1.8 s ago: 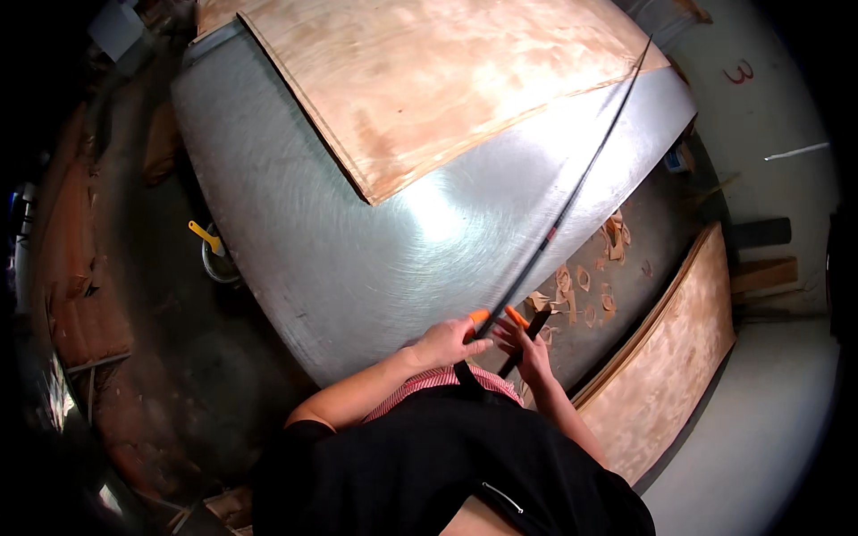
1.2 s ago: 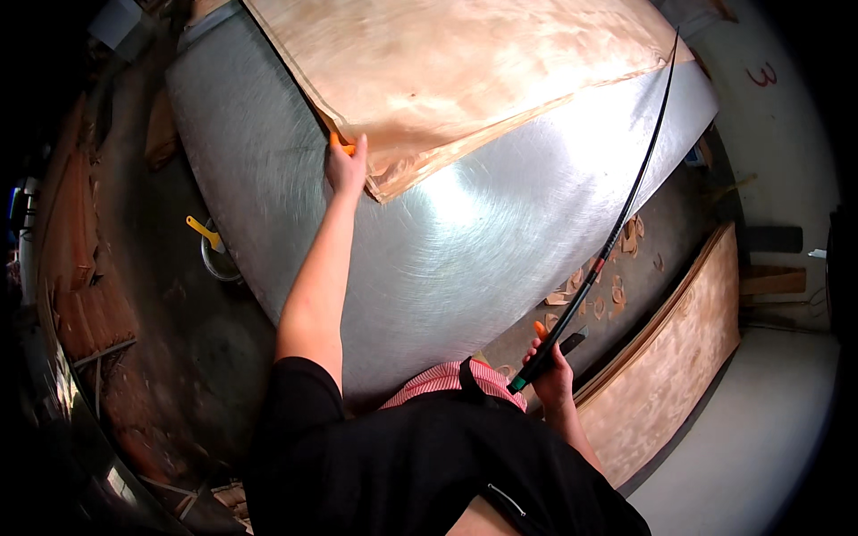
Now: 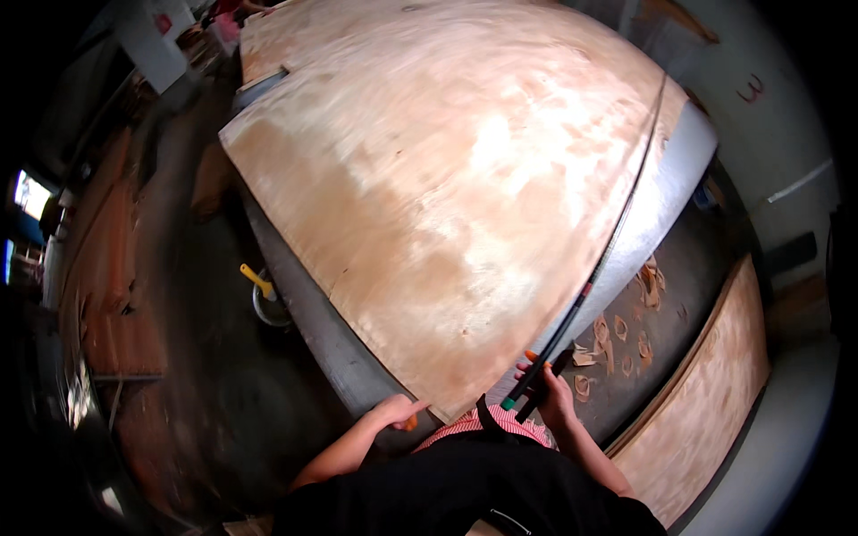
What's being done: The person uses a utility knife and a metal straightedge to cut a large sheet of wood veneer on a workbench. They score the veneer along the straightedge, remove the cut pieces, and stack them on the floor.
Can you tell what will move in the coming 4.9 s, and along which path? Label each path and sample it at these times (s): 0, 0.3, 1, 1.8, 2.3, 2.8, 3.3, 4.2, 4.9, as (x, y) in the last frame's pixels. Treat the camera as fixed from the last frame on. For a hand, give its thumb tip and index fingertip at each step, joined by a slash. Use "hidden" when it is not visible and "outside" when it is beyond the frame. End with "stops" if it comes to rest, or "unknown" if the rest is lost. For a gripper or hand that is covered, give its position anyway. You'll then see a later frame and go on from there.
long black rod with green end cap: (610, 244) (586, 245) (525, 150) (455, 198) stops
flat dark knife: (550, 378) (517, 379) (568, 456) (561, 456) (561, 461) (581, 483) (574, 499) (529, 446) (507, 482)
large pale veneer sheet: (449, 194) (443, 259) stops
left hand: (427, 401)/(415, 418) (467, 370)/(481, 379) (411, 261)/(402, 242) (471, 383)/(470, 353) (474, 382)/(470, 353) (470, 386)/(467, 356) (466, 386)/(464, 356) (510, 408)/(515, 416) (480, 449)/(483, 449)
right hand: (549, 365)/(532, 354) (510, 388)/(499, 374) (553, 468)/(553, 459) (559, 468)/(561, 459) (558, 472)/(566, 465) (562, 490)/(567, 483) (557, 504)/(561, 498) (523, 430)/(528, 420) (506, 465)/(508, 460)

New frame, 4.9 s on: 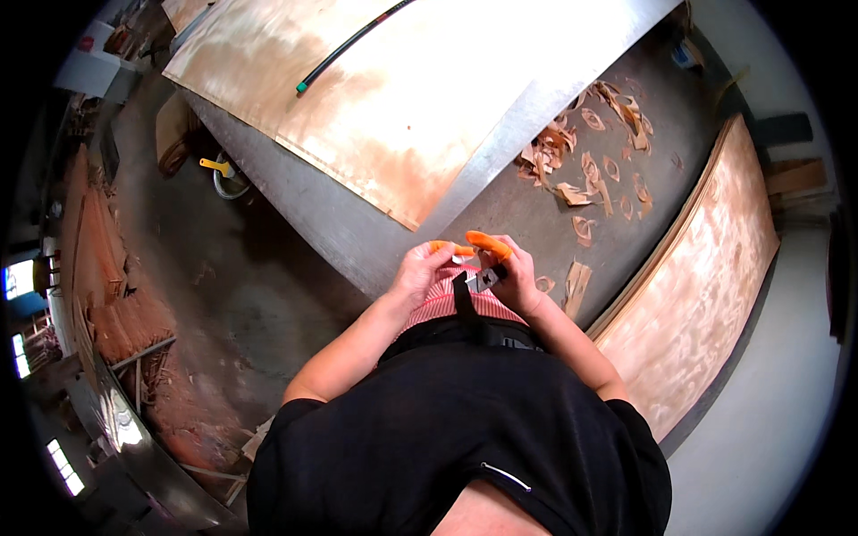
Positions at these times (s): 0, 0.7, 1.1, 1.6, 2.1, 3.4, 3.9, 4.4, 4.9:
flat dark knife: (488, 277) (486, 272) (435, 272) (437, 259) (462, 249) (437, 212) (447, 209) (483, 334) (391, 269)
strip of white tape: hidden (449, 254) (414, 237) (411, 265) (441, 248) (422, 214) (449, 267) (475, 317) (374, 266)
left hand: (450, 244)/(456, 248) (439, 241)/(441, 244) (401, 217)/(403, 221) (407, 254)/(404, 250) (403, 251)/(404, 212) (410, 248)/(410, 213) (413, 257)/(417, 214) (410, 247)/(423, 212) (353, 270)/(356, 265)
right hand: (483, 257)/(481, 241) (472, 260)/(475, 245) (448, 266)/(448, 244) (418, 270)/(419, 269) (450, 257)/(446, 258) (426, 222)/(430, 224) (445, 222)/(451, 221) (477, 321)/(472, 325) (375, 273)/(375, 263)

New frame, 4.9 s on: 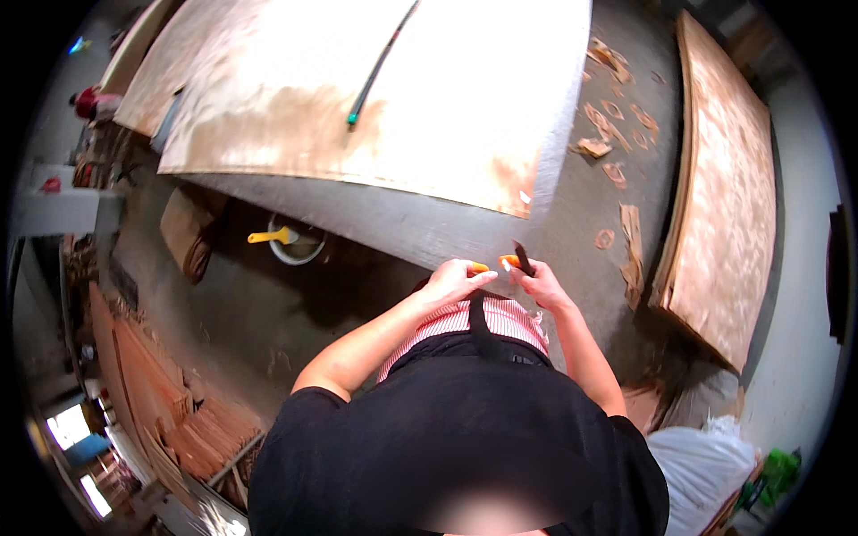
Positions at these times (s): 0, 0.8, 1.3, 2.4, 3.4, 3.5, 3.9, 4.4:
flat dark knife: (524, 261) (376, 263) hidden (232, 199) (192, 157) (192, 157) (200, 154) (224, 201)
strip of white tape: (505, 265) (364, 276) hidden (227, 213) (181, 159) (182, 159) (188, 163) hidden
left hand: (492, 275)/(484, 274) (347, 297)/(351, 290) (283, 302)/(288, 297) (180, 205)/(175, 197) (185, 178)/(180, 163) stops
right hand: (511, 270)/(504, 262) (369, 274)/(366, 261) (324, 252)/(324, 245) (227, 213)/(232, 209) (191, 162)/(197, 155) (191, 162)/(197, 155) (197, 161)/(205, 156) (217, 206)/(223, 208)

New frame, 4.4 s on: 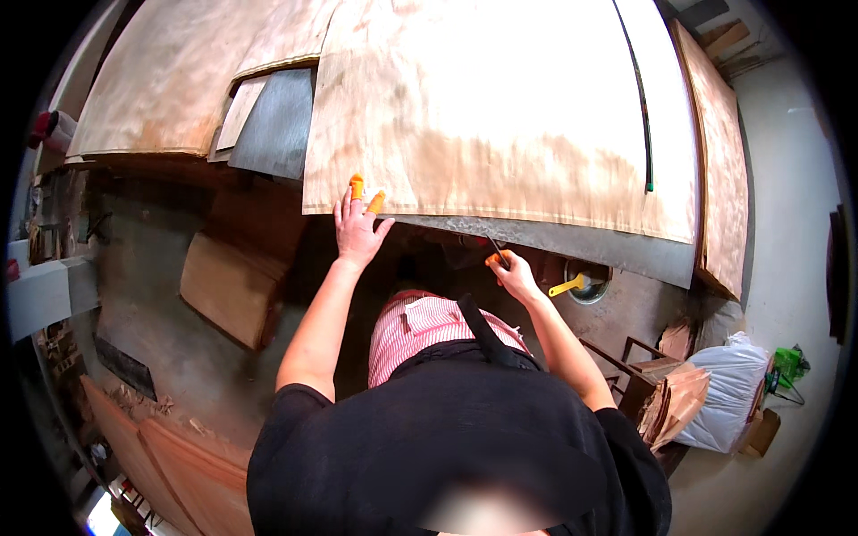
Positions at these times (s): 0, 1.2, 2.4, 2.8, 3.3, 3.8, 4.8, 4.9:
flat dark knife: (500, 255) (534, 306) (543, 342) (568, 373) (598, 416) (665, 433) (733, 390) (735, 385)
small veneer offcut: hidden hidden hidden (699, 415) (699, 415) (710, 419) (748, 365) (750, 361)
left hand: (392, 220)/(380, 196) (354, 185)/(343, 181) (441, 274)/(420, 248) (539, 331)/(543, 309) (636, 349)/(642, 341) (651, 335)/(652, 331) (669, 308)/(665, 301) (669, 307)/(665, 299)
right hand: (490, 263)/(492, 264) (527, 317)/(524, 316) (538, 352)/(535, 352) (560, 379)/(557, 378) (598, 413)/(593, 414) (667, 422)/(666, 428) (732, 383)/(732, 383) (734, 379)/(735, 378)

